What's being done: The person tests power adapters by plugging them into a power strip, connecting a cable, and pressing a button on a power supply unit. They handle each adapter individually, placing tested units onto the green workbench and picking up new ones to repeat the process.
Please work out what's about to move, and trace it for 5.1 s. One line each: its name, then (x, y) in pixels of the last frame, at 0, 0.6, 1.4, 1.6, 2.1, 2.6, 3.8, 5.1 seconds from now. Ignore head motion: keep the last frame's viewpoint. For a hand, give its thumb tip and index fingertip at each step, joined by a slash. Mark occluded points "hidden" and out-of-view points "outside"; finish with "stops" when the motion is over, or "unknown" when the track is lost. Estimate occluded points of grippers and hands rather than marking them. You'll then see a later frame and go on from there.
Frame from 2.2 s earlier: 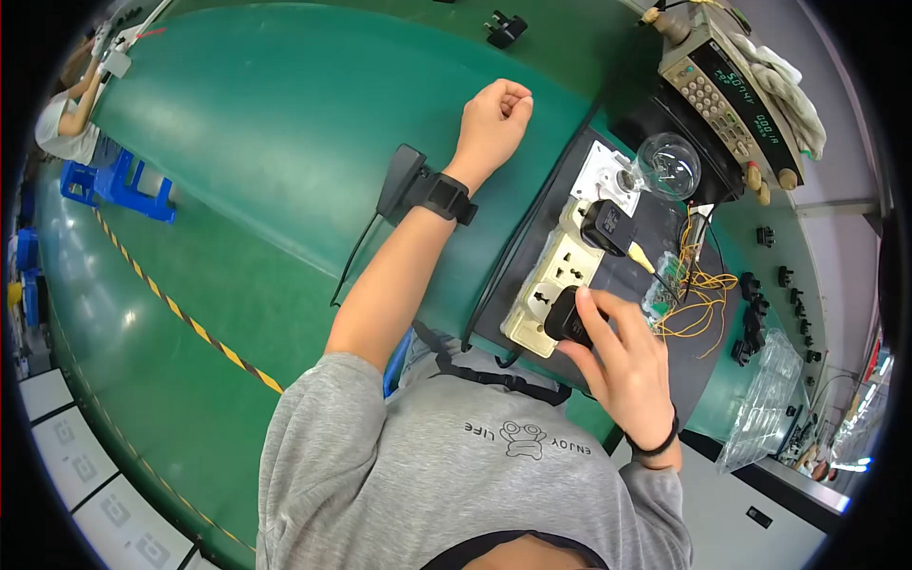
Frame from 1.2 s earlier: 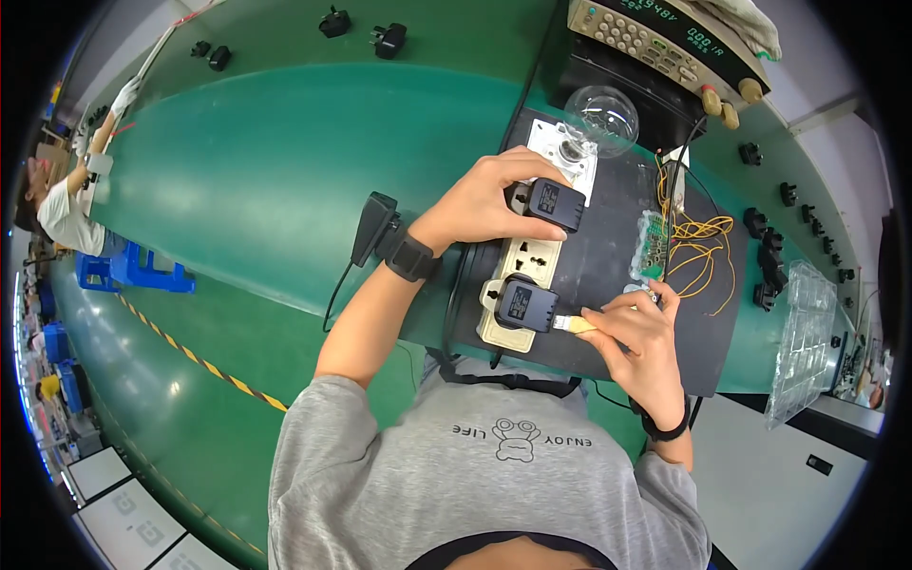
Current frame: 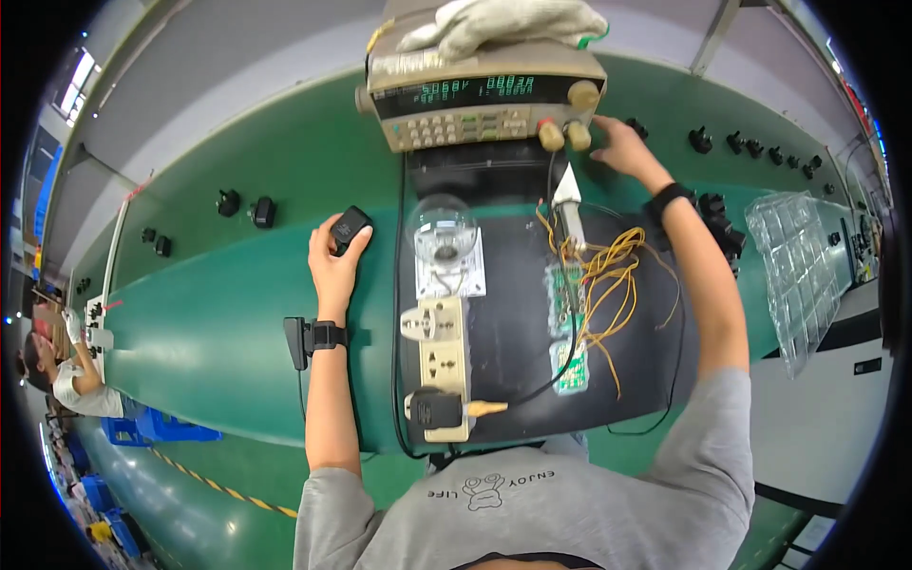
black power adapter: (349, 227) (339, 181) (291, 215) stops
black power adapter: (437, 410) (437, 410) (437, 410) (437, 410) (437, 410) (439, 407) (319, 193) hidden
black power adapter: (636, 130) (613, 116) (444, 317) (424, 318) (429, 325) stops
black power adapter: (700, 140) (700, 140) (700, 140) (700, 140) (700, 140) (700, 140) (700, 140) (437, 406)
test cable with yellow USB plug: (484, 409) (484, 409) (484, 409) (484, 409) (484, 409) (491, 318) (477, 321) (477, 321)
left hand: (363, 232)/(341, 216) (345, 193)/(299, 181) (349, 239)/(336, 233) (347, 237)/(338, 234) (349, 259)/(351, 245) (452, 426)/(450, 386) (329, 188)/(302, 181) (348, 249)/(324, 244)
right hand: (592, 150)/(591, 117) (601, 123)/(613, 107) (473, 323)/(443, 286) (457, 327)/(427, 284) (463, 341)/(444, 299) (512, 325)/(506, 305) (564, 157)/(561, 123) (467, 424)/(431, 392)

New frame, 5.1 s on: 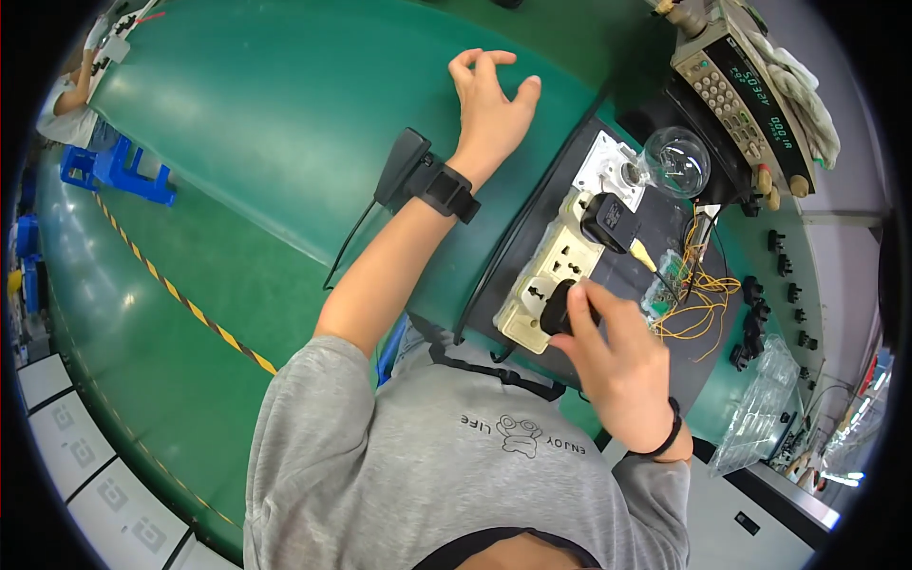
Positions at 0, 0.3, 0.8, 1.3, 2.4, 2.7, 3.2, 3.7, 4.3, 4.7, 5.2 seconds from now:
black power adapter: (610, 222) (610, 222) (613, 223) (503, 63) outside stops
black power adapter: (563, 309) (555, 304) (566, 311) (566, 311) (566, 311) (566, 311) (566, 311) (561, 310) (595, 81) (554, 12) (584, 3)
black power adapter: (775, 241) (775, 241) (775, 241) (775, 241) (761, 209) (741, 255) (607, 220) (615, 223) stops
black power adapter: (784, 264) (784, 264) (784, 264) (784, 264) (784, 264) (784, 264) (784, 264) (784, 264) (784, 264) (784, 264) (765, 192)
test cable with yellow USB plug: (643, 255) (643, 255) (636, 296) (590, 333) (599, 337) (599, 337) (599, 337) (594, 333) (640, 249) stops
left hand: (535, 86)/(507, 60) (608, 139)/(598, 113) (597, 255)/(623, 212) (537, 77)/(505, 46) (543, 27)/outside (536, 51)/(496, 18) (551, 111)/(530, 85) (533, 336)/(562, 289) (534, 95)/(518, 51) (509, 22)/outside (519, 19)/outside
right hand: (566, 344)/(577, 292) (551, 338)/(559, 289) (650, 309)/(656, 299) (585, 346)/(599, 331) (759, 216)/(771, 204) (727, 278)/(761, 232) (604, 243)/(607, 192) (596, 350)/(603, 330) (631, 261)/(636, 247) (734, 214)/(749, 208) (748, 183)/(771, 184)

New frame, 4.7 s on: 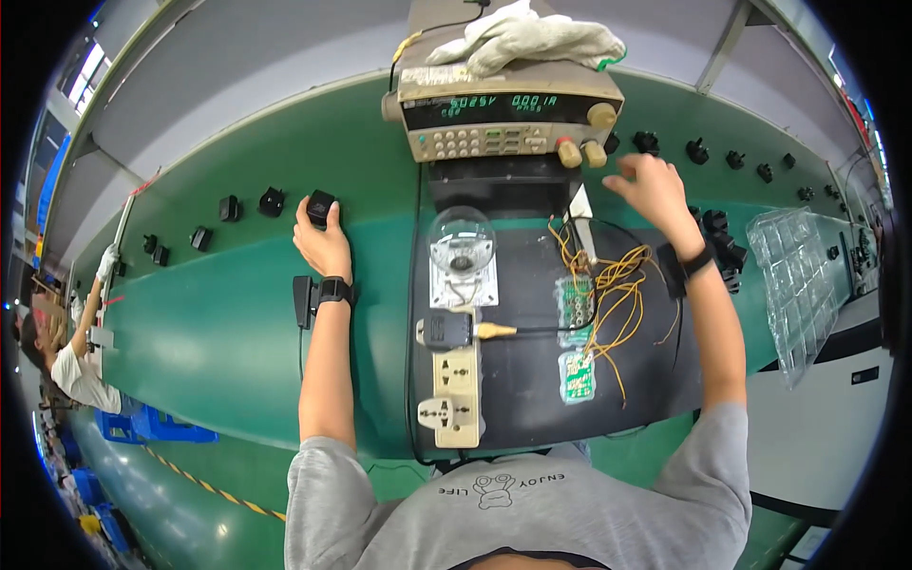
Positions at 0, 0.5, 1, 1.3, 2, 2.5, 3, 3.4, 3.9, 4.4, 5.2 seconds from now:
black power adapter: (321, 208) (324, 190) (273, 245) stops
black power adapter: (611, 142) (629, 125) (519, 343) (431, 431) (456, 413) stops
test cable with yellow USB plug: (494, 331) (494, 331) (494, 331) (494, 331) (502, 324) (516, 319) (509, 316) (503, 316) (510, 325) (510, 325) (498, 318)
left hand: (335, 204)/(308, 200) (343, 191)/(314, 191) (327, 214)/(299, 217) (348, 236)/(324, 231) (348, 240)/(338, 235) (345, 244)/(337, 238) (347, 245)/(341, 240) (353, 244)/(346, 238) (359, 247)/(352, 243) unknown
right hand: (608, 185)/(623, 162) (612, 138)/(632, 114) (565, 337)/(568, 277) (489, 427)/(457, 394) (502, 352)/(498, 321) (528, 333)/(527, 317) (513, 333)/(512, 318) (504, 341)/(504, 315) (603, 164)/(606, 146) (602, 176)/(600, 152) (512, 339)/(510, 319)

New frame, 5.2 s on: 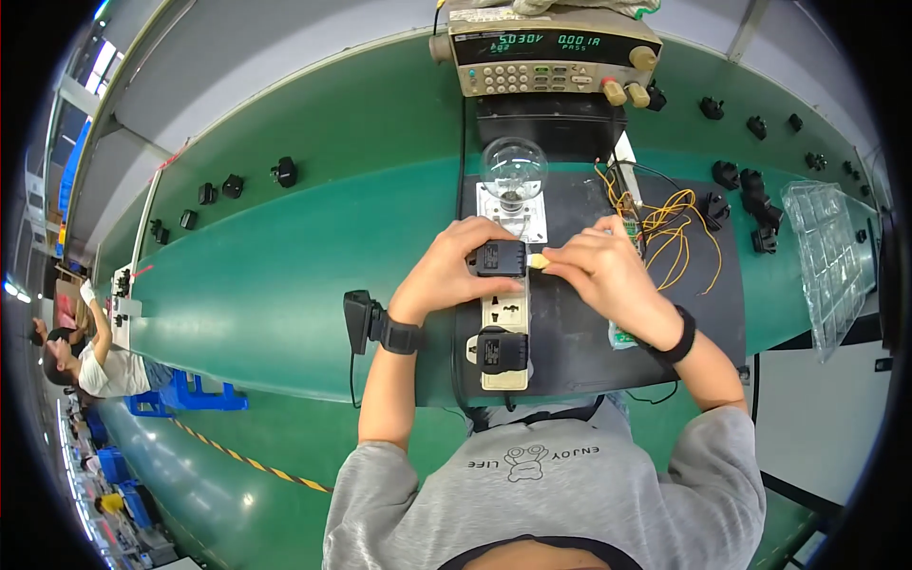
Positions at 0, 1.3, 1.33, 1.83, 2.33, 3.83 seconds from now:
black power adapter: (500, 258) (395, 138) (371, 150) (338, 144) stops
black power adapter: (502, 351) (502, 351) (502, 351) (502, 351) (502, 351) (405, 302)
black power adapter: (654, 97) hidden hidden (667, 106) (484, 266) (497, 260)
test cable with yellow USB plug: (539, 261) (549, 349) (549, 349) (549, 349) (549, 349) (539, 261)
left hand: (515, 291)/(513, 241) (379, 153)/(353, 151) (373, 156)/(348, 152) (376, 151)/(333, 155) (400, 192)/(372, 188) (441, 328)/(403, 272)
right hand: (555, 277)/(553, 257) (617, 115)/(630, 93) (605, 115)/(620, 94) (675, 129)/(677, 88) (537, 271)/(509, 232) (554, 269)/(556, 256)

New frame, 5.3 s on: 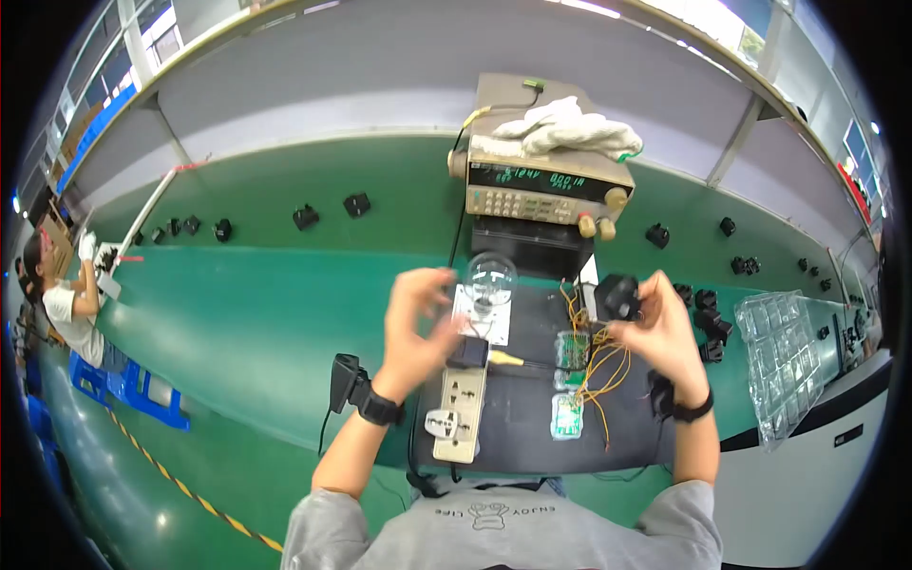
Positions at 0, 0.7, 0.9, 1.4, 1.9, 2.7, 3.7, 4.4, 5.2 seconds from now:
black power adapter: (469, 352) (469, 352) (469, 352) (469, 352) (469, 352) (469, 352) (469, 352) (469, 347) (379, 277)
black power adapter: (617, 298) (504, 410) (513, 396) (456, 419) stops
test cable with yellow USB plug: (504, 359) (504, 359) (504, 359) (504, 359) (510, 351) (507, 354) (504, 357) (502, 353) (496, 426)
left hand: (464, 320)/(444, 271) (503, 419)/(502, 405) (468, 397)/(476, 360) (389, 276)/(379, 266) (394, 279)/(384, 271) (391, 282)/(385, 275) (392, 286)/(391, 280) (474, 372)/(476, 330) (386, 274)/(375, 265)
right hand: (610, 332)/(636, 300) (528, 418)/(502, 372) (517, 423)/(527, 355) (484, 444)/(466, 405) (513, 367)/(514, 343) (519, 364)/(519, 349) (528, 369)/(536, 350) (510, 364)/(513, 350) (514, 435)/(513, 422)

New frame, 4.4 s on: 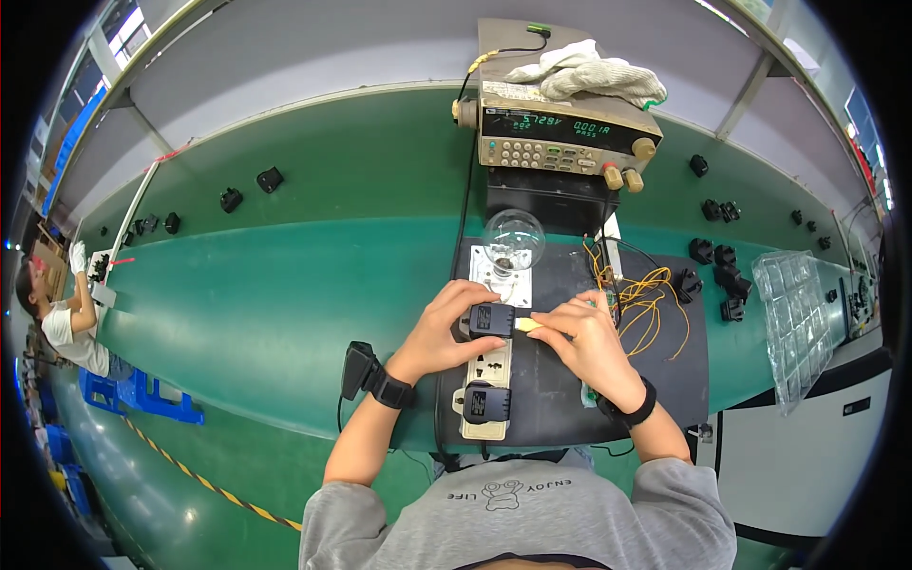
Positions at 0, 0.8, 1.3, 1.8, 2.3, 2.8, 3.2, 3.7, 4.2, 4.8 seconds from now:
black power adapter: (492, 321) (385, 252) (396, 256) (396, 260) (386, 220) (390, 159) stops
black power adapter: hidden hidden hidden hidden hidden hidden (671, 215) (498, 321) (482, 319) (490, 319)
test cable with yellow USB plug: (527, 325) (527, 404) (528, 409) (521, 409) (526, 404) (526, 404) (526, 404) (526, 404) (526, 404) (557, 354)
left hand: (498, 346)/(497, 300) (392, 247)/(378, 238) (412, 259)/(387, 246) (412, 267)/(385, 248) (396, 229)/(371, 214) (398, 176)/(358, 161) (385, 212)/(357, 202) (409, 259)/(395, 248) (426, 263)/(416, 254) (487, 427)/(488, 382)
right hand: (536, 336)/(538, 319) (544, 410)/(543, 397) (546, 416)/(545, 403) (541, 415)/(542, 400) (629, 240)/(638, 222) (610, 177)/(615, 169) (673, 231)/(701, 181) (515, 335)/(502, 299) (500, 332)/(490, 302) (574, 358)/(574, 349)

